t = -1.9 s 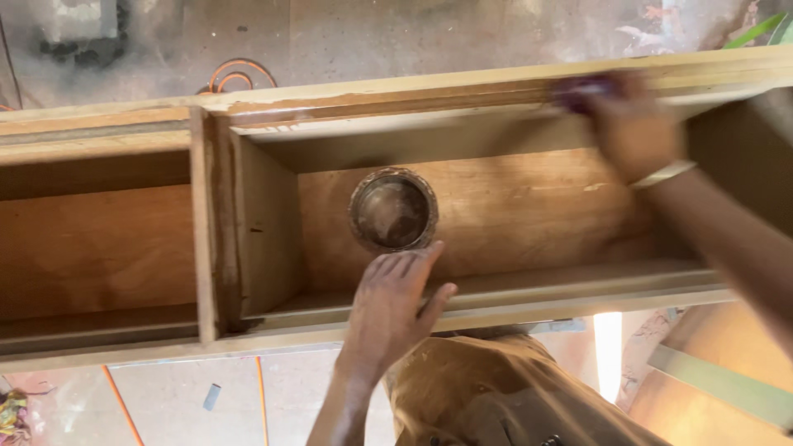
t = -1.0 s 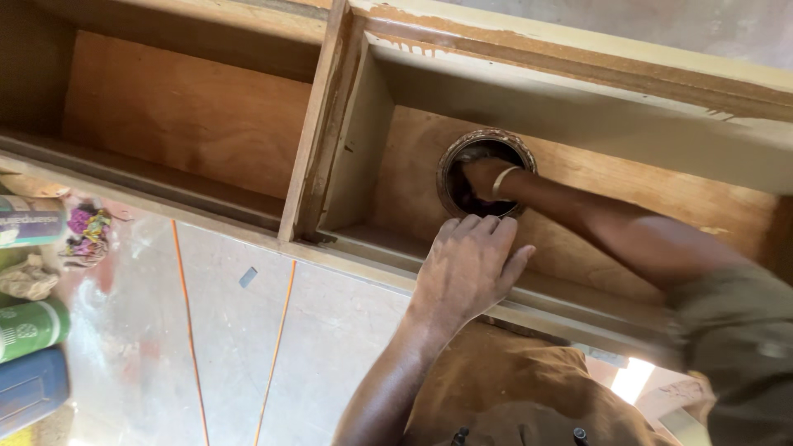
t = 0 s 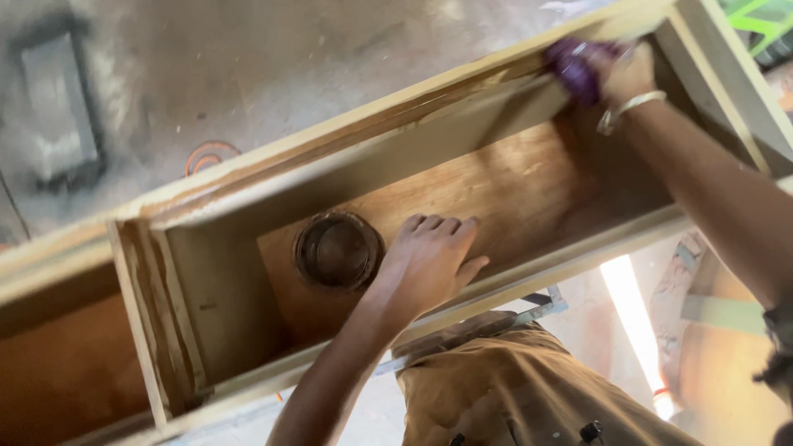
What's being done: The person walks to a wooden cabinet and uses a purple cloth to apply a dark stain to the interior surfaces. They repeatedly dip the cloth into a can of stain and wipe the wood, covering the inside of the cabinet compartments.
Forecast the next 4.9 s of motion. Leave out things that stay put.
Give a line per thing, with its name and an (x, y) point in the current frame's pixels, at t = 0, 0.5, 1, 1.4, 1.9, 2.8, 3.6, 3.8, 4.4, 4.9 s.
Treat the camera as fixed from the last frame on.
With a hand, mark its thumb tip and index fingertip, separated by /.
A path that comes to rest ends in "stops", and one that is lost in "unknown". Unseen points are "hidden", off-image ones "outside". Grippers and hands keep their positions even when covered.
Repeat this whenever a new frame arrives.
purple cloth: (577, 67) (440, 128) (659, 17) (607, 37) (685, 14) (444, 151) (344, 258) (381, 226) (213, 373) (204, 379)
left hand: (481, 261)/(469, 224) (486, 245)/(478, 220) (564, 229)/(551, 198) (580, 228)/(568, 202) (559, 221)/(548, 201) (511, 243)/(492, 223) (165, 391)/(165, 378) (116, 398)/(123, 381) outside/(127, 376) outside/(136, 372)
right hand: (577, 45)/(580, 43) (432, 121)/(444, 103) (651, 41)/(675, 8) (623, 65)/(613, 36) (659, 54)/(668, 29) (463, 166)/(431, 135) (357, 258)/(320, 254) (383, 221)/(364, 218) (206, 384)/(206, 368) (200, 394)/(194, 378)

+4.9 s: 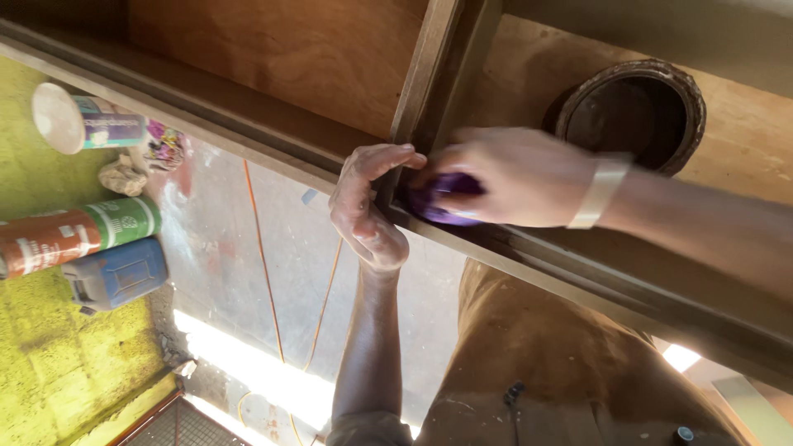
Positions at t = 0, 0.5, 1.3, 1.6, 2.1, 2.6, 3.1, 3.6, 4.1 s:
purple cloth: (444, 198) (722, 313) outside (697, 171) (609, 144) (712, 158) outside outside outside
left hand: (360, 235)/(406, 149) (414, 220)/(424, 155) (696, 320)/(666, 240) (672, 262)/(641, 217) (641, 256)/(633, 220) (642, 251)/(632, 226) outside outside outside
right hand: (438, 216)/(427, 183) (725, 358)/(672, 316) outside (727, 196)/(690, 163) (613, 151)/(582, 125) (702, 141)/(686, 133) outside outside outside

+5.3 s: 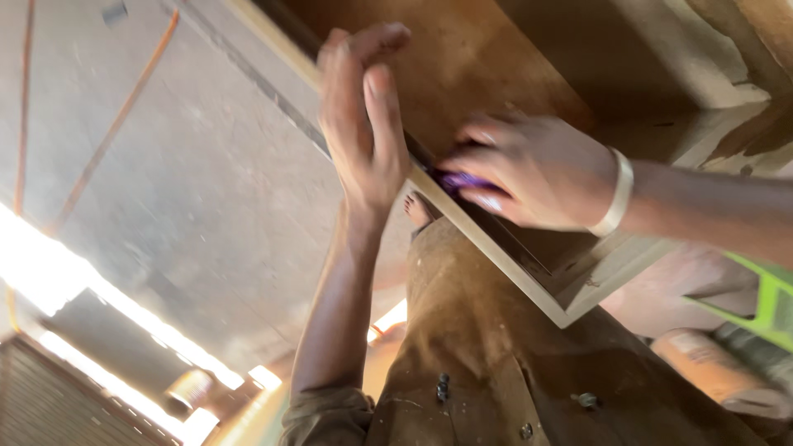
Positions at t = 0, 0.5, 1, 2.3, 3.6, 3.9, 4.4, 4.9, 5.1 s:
purple cloth: (466, 183) (563, 285) (556, 264) (615, 225) (743, 137) (775, 74) outside (746, 15) outside
left hand: (376, 79)/(392, 47) (445, 306)/(432, 232) (492, 361)/(476, 284) (540, 373)/(499, 259) (598, 319)/(523, 248) (598, 285)/(529, 241) (588, 289)/(525, 245) (583, 270)/(524, 240) (618, 237)/(551, 225)
right hand: (479, 204)/(458, 172) (602, 289)/(565, 290) (606, 258)/(572, 264) (625, 251)/(604, 233) (779, 131)/(696, 130) outside/(768, 82) outside outside/(749, 20) outside

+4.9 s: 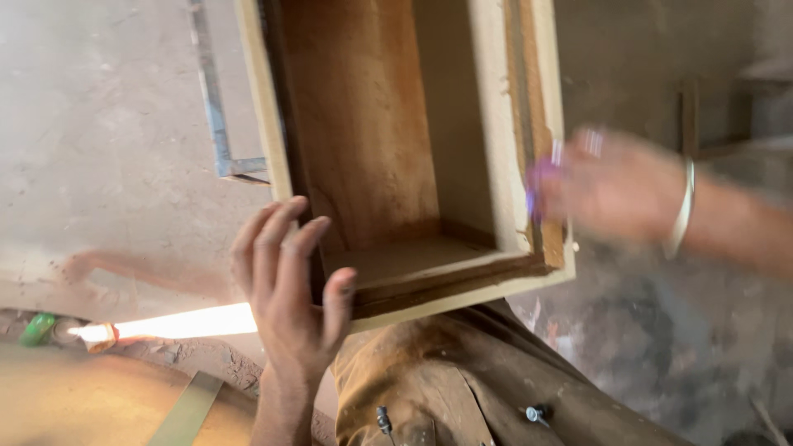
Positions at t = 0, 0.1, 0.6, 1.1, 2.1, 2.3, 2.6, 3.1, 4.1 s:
purple cloth: (543, 186) (535, 65) (558, 179) outside (380, 54) outside hidden hidden outside
left hand: (352, 260)/(323, 219) (395, 259)/(353, 222) (374, 221)/(342, 177) (402, 229)/(365, 169) outside outside outside outside outside
right hand: (575, 200)/(542, 191) (555, 79)/(548, 79) (589, 192)/(538, 180) outside (386, 40)/(388, 24) outside outside outside outside

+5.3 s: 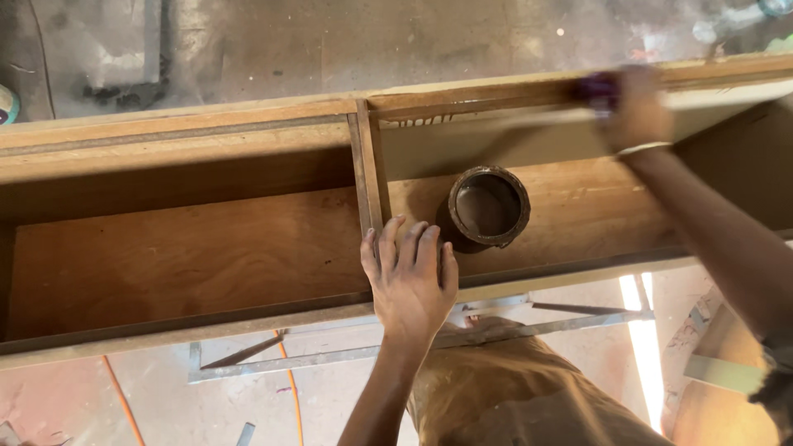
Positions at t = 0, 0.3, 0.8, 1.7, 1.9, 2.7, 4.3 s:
purple cloth: (600, 90) (393, 117) (414, 239) (413, 279) (412, 265) (562, 275) outside
left hand: (443, 247)/(432, 232) (430, 247)/(418, 231) (371, 274)/(371, 236) (326, 288)/(353, 238) (332, 283)/(357, 236) (458, 244)/(412, 224) (718, 259)/(715, 231)
right hand: (597, 98)/(606, 83) (405, 133)/(399, 112) (418, 232)/(397, 204) (435, 278)/(409, 274) (424, 255)/(403, 255) (568, 274)/(522, 268) outside

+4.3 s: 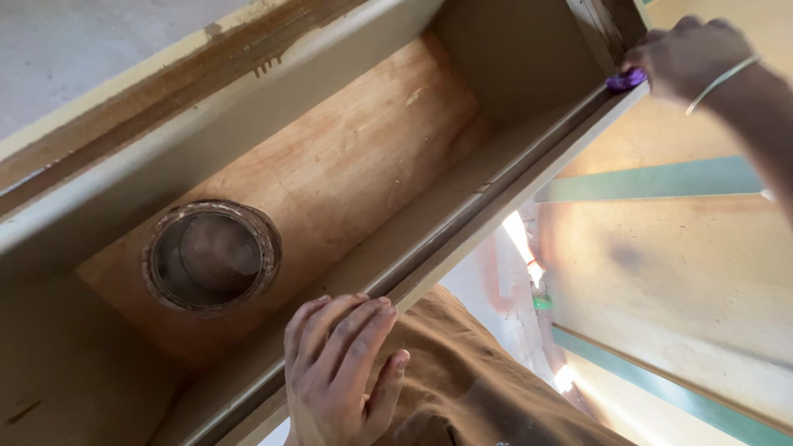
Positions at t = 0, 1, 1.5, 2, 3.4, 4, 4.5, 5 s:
purple cloth: (626, 79) hidden hidden (329, 86) (250, 248) outside outside outside
left hand: (400, 348)/(387, 306) (354, 289)/(323, 281) (360, 297)/(332, 290) outside outside outside outside outside

